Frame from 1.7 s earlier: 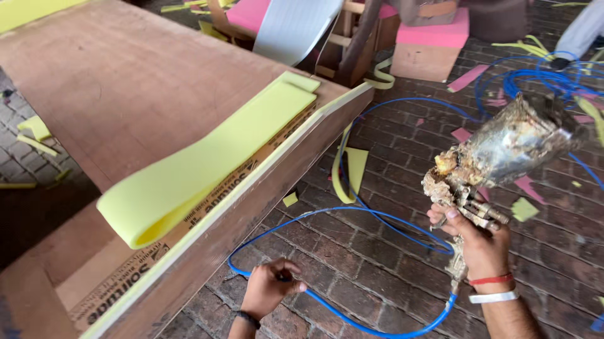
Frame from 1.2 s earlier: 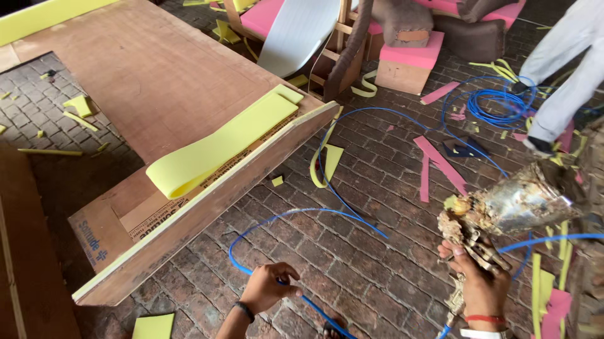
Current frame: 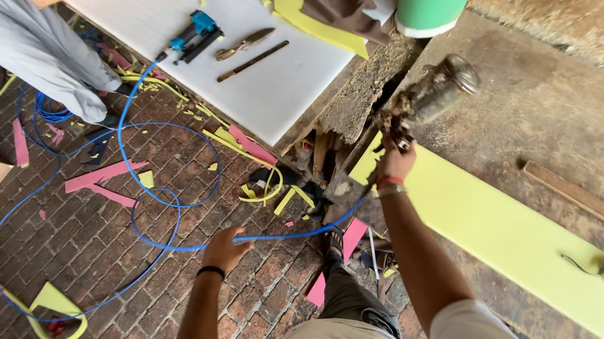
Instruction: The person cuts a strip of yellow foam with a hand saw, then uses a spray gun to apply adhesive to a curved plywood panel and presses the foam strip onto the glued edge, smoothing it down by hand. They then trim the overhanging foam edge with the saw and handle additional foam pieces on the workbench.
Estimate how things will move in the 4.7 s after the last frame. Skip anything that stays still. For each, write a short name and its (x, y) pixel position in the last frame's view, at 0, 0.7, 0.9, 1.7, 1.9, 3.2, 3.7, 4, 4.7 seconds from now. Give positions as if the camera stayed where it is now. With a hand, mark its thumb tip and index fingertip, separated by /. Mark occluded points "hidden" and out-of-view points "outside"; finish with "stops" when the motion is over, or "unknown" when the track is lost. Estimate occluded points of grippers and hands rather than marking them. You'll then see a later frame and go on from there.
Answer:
glue-crusted metal spray gun: (420, 102) (396, 86) (398, 85) (397, 90) (397, 90) (397, 90) (397, 90) hidden hidden
blue air hose: (269, 237) (274, 161) (333, 189) stops
long wide yellow foam strip: (495, 235) (495, 235) (495, 235) (495, 235) (495, 235) (495, 235) outside outside outside
small blue tape measure: hidden hidden hidden outside outside (535, 199) (525, 204) (525, 204) hidden
left hand: (254, 244)/(244, 229) (285, 234)/(279, 227) (297, 227)/(291, 220) (419, 280)/(422, 271) (442, 293)/(445, 284) (530, 223)/(530, 187) (501, 254)/(502, 230) outside outside
right hand: (387, 134)/(393, 133) (371, 110)/(389, 110) (367, 116)/(390, 111) outside outside outside outside outside outside

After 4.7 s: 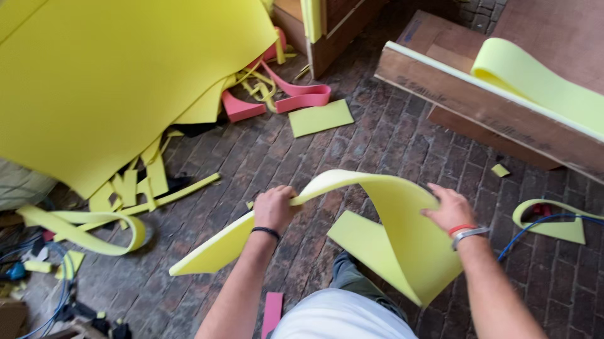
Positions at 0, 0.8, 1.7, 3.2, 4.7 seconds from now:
long wide yellow foam strip: (382, 202) (420, 134) (389, 139) (419, 103) (452, 129)
left hand: (301, 206)/(293, 201) (356, 103)/(351, 93) (381, 106)/(379, 103) (383, 68)/(382, 67) (411, 92)/(401, 74)
right hand: (415, 210)/(422, 184) (443, 139)/(440, 132) (390, 135)/(396, 128) (426, 93)/(438, 86) (468, 126)/(484, 126)

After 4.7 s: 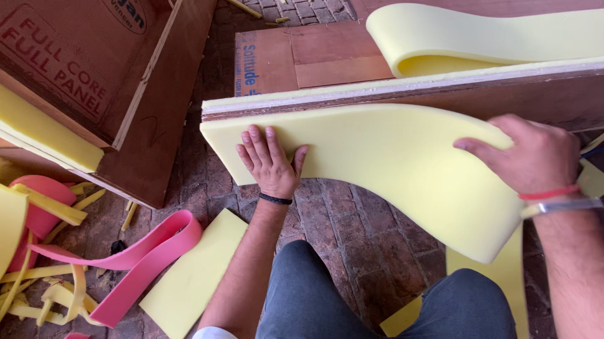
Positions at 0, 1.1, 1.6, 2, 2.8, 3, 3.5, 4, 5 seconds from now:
long wide yellow foam strip: (434, 169) (447, 171) (500, 162) (495, 153) (484, 148) (471, 138) (460, 137) (452, 136) (432, 134)
left hand: (306, 146)/(267, 128) (395, 133)/(374, 103) (387, 132)/(361, 103) (402, 138)/(396, 105) (390, 164)/(412, 143) (382, 156)/(405, 144) (339, 168)/(359, 156) (300, 177)/(304, 155) (278, 176)/(289, 169)
right hand: (463, 149)/(492, 132) (469, 157)/(491, 138) (530, 133)/(565, 118) (518, 119)/(556, 103) (507, 120)/(547, 107) (510, 123)/(550, 110) (513, 127)/(550, 120) (511, 129)/(547, 108) (361, 152)/(337, 155)

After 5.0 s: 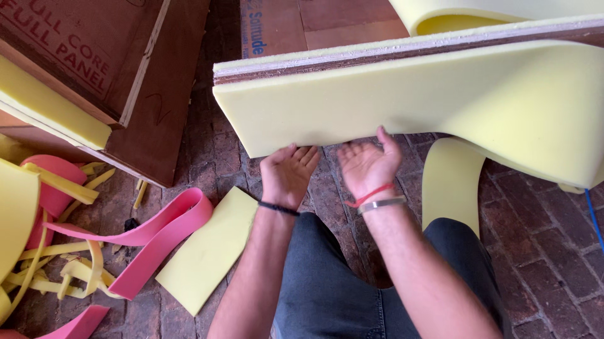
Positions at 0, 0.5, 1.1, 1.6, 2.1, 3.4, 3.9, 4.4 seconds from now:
long wide yellow foam strip: (453, 94) (453, 94) (504, 117) (521, 115) (467, 112) outside outside outside
left hand: (289, 145)/(299, 139) (251, 155)/(265, 141) (397, 155)/(398, 121) (469, 139)/(472, 93) (425, 124)/(410, 80) (577, 98)/outside (583, 92)/outside (579, 93)/outside
right hand: (377, 116)/(349, 122) (348, 123)/(313, 132) (476, 248)/(478, 245) outside (597, 155)/(583, 144) outside outside outside

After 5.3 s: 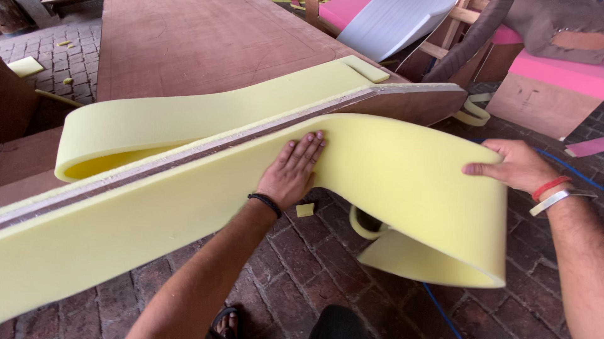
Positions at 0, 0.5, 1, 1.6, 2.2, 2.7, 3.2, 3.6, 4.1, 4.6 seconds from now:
long wide yellow foam strip: (288, 169) (308, 156) (353, 151) (354, 166) (365, 137) (360, 132) (377, 132) (382, 130) (364, 140) (351, 141)
left hand: (317, 175)/(324, 142) (314, 178)/(316, 145) (378, 172)/(363, 142) (371, 192)/(359, 162) (366, 158)/(370, 128) (354, 151)/(355, 123) (406, 142)/(417, 110) (416, 137)/(433, 113) (395, 148)/(417, 128) (376, 156)/(390, 134)
right hand: (460, 172)/(468, 165) (447, 138)/(474, 120) (441, 132)/(464, 117) (469, 138)/(481, 124) (491, 109)/(492, 96) (478, 108)/(475, 105) (470, 84)/(491, 57) (473, 89)/(488, 94) (466, 118)/(445, 100) (436, 131)/(413, 111)

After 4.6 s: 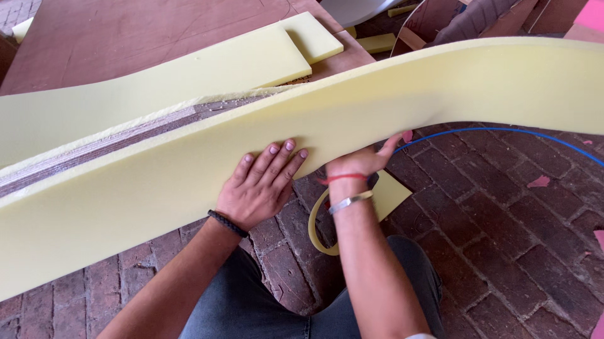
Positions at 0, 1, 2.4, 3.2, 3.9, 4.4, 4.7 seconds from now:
long wide yellow foam strip: (260, 151) (198, 175) (102, 201) outside outside (30, 218) (116, 196)
left hand: (294, 174)/(307, 146) (246, 192)/(238, 166) (167, 230)/(159, 227) outside outside (118, 218)/(130, 186) (223, 209)/(238, 205)
right hand: (400, 133)/(371, 100) (337, 174)/(315, 165) (185, 226)/(188, 223) (11, 269)/(17, 262) (56, 254)/(37, 239) (41, 263)/(44, 248) (168, 218)/(166, 218)

